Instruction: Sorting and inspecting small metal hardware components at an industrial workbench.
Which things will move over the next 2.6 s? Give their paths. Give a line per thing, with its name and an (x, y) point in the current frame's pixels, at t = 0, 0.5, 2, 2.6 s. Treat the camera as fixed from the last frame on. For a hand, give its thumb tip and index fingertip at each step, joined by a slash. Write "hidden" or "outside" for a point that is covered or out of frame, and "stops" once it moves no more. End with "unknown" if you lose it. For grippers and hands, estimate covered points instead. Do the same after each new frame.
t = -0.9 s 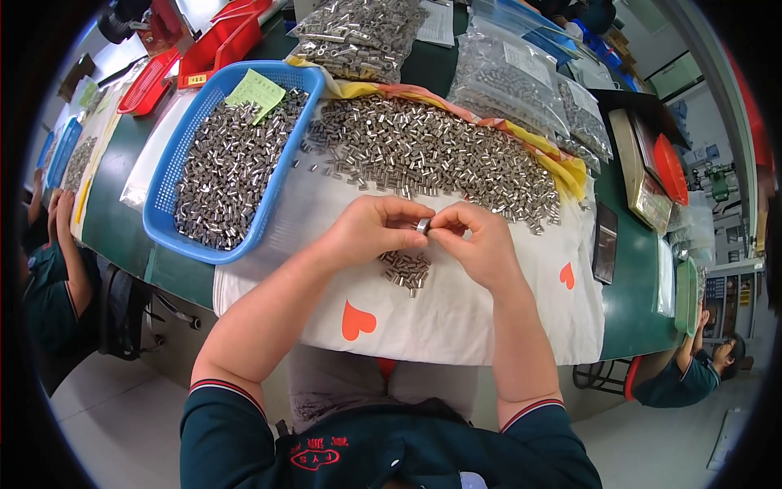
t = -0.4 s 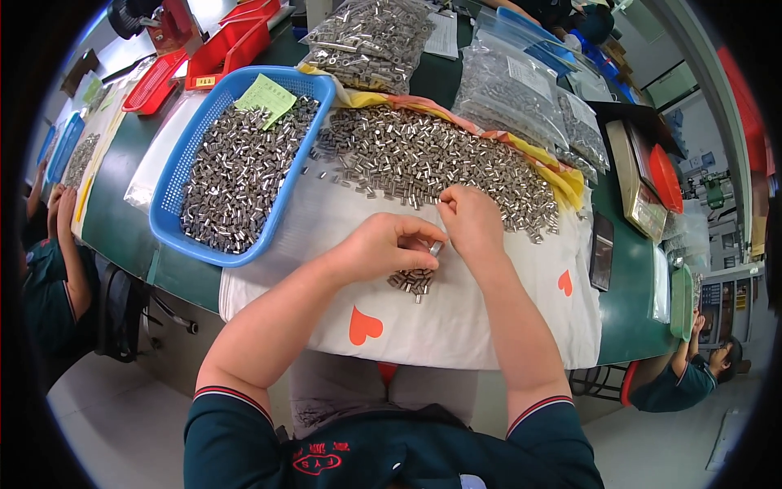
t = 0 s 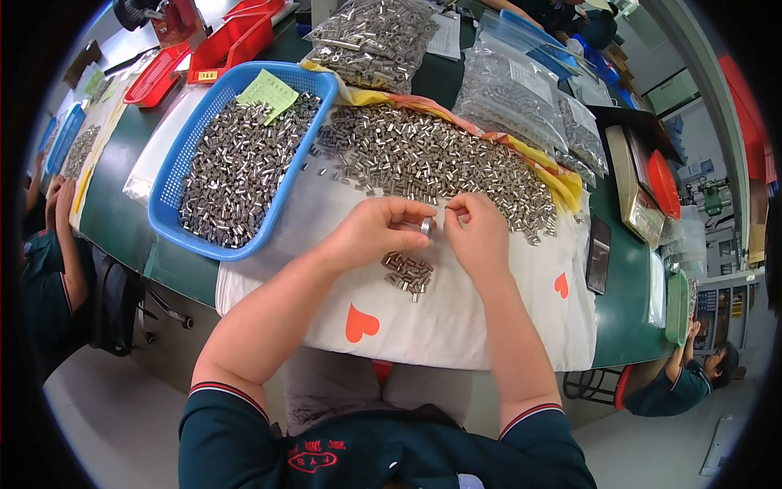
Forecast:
small silver metal ring gauge: (426, 226) (423, 225) (426, 227) (431, 262)
left hand: (420, 242)/(429, 216) (419, 240)/(427, 215) (422, 241)/(428, 216) (424, 275)/(435, 249)
right hand: (451, 215)/(452, 211) (437, 236)/(438, 230) (437, 237)/(436, 229) (435, 211)/(438, 206)

